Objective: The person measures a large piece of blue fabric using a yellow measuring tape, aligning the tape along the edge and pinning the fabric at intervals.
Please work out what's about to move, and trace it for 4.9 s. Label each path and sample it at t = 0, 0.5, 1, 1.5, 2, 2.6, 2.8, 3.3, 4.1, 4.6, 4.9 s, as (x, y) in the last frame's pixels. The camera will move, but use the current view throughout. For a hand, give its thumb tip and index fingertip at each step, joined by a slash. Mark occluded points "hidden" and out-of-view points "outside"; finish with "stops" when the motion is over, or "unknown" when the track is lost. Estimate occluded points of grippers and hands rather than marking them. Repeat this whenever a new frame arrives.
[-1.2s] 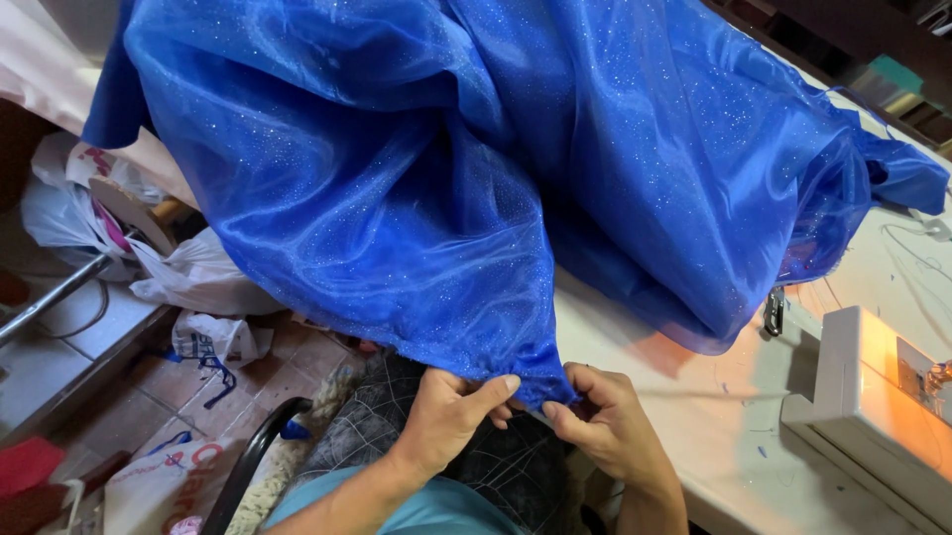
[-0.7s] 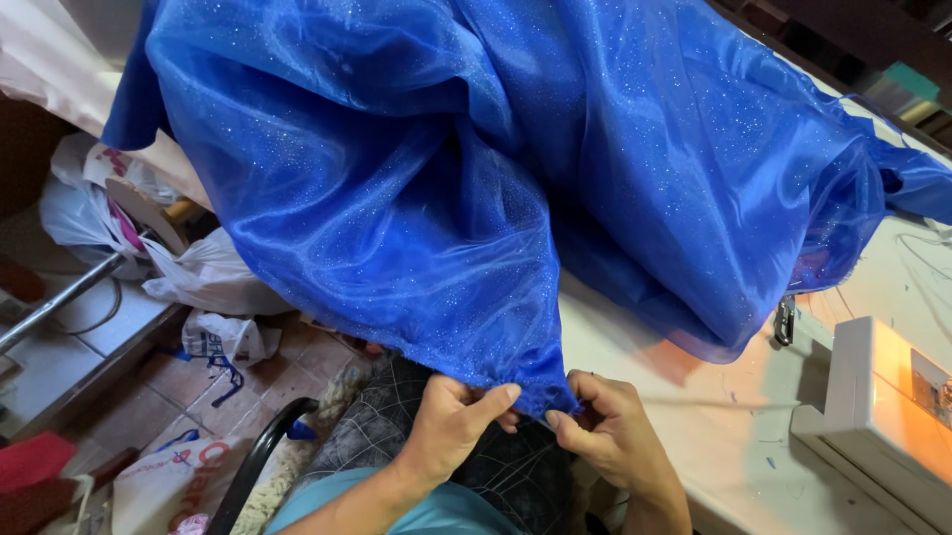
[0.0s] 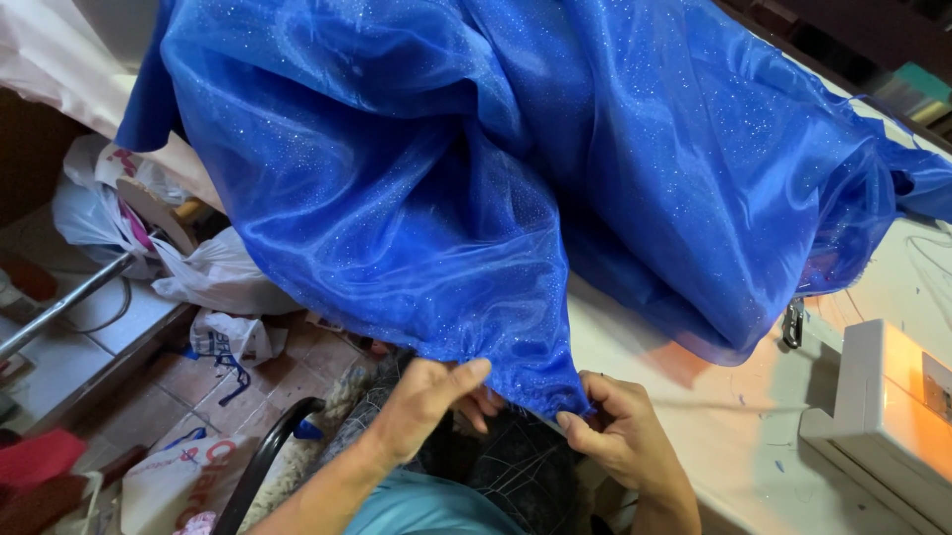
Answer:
left hand: (491, 373)/(499, 405) (509, 378)/(507, 402) (472, 352)/(483, 390) (437, 342)/(455, 371) (463, 343)/(464, 340) (464, 362)/(476, 388) (519, 383)/(521, 397) (435, 338)/(441, 353) (415, 324)/(421, 333) (364, 300)/(365, 293) (292, 280)/(332, 278)

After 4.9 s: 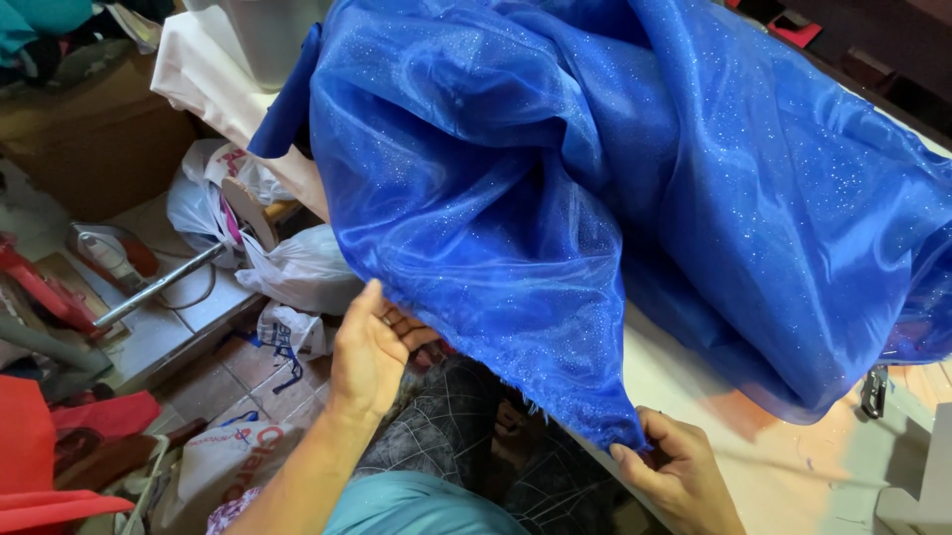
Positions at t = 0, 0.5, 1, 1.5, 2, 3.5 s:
sparkly blue fabric: (592, 199) (592, 199) (592, 203) (591, 199) (593, 208) (614, 199)
left hand: (377, 285)/(411, 287) (377, 274)/(376, 270) (406, 293)/(405, 291) (464, 337)/(465, 343) (459, 339)/(456, 347) (516, 349)/(525, 329)
right hand: (612, 446)/(632, 461) (611, 447)/(637, 463) (613, 449)/(636, 464) (612, 448)/(644, 465) (610, 452)/(638, 465) (595, 358)/(591, 356)

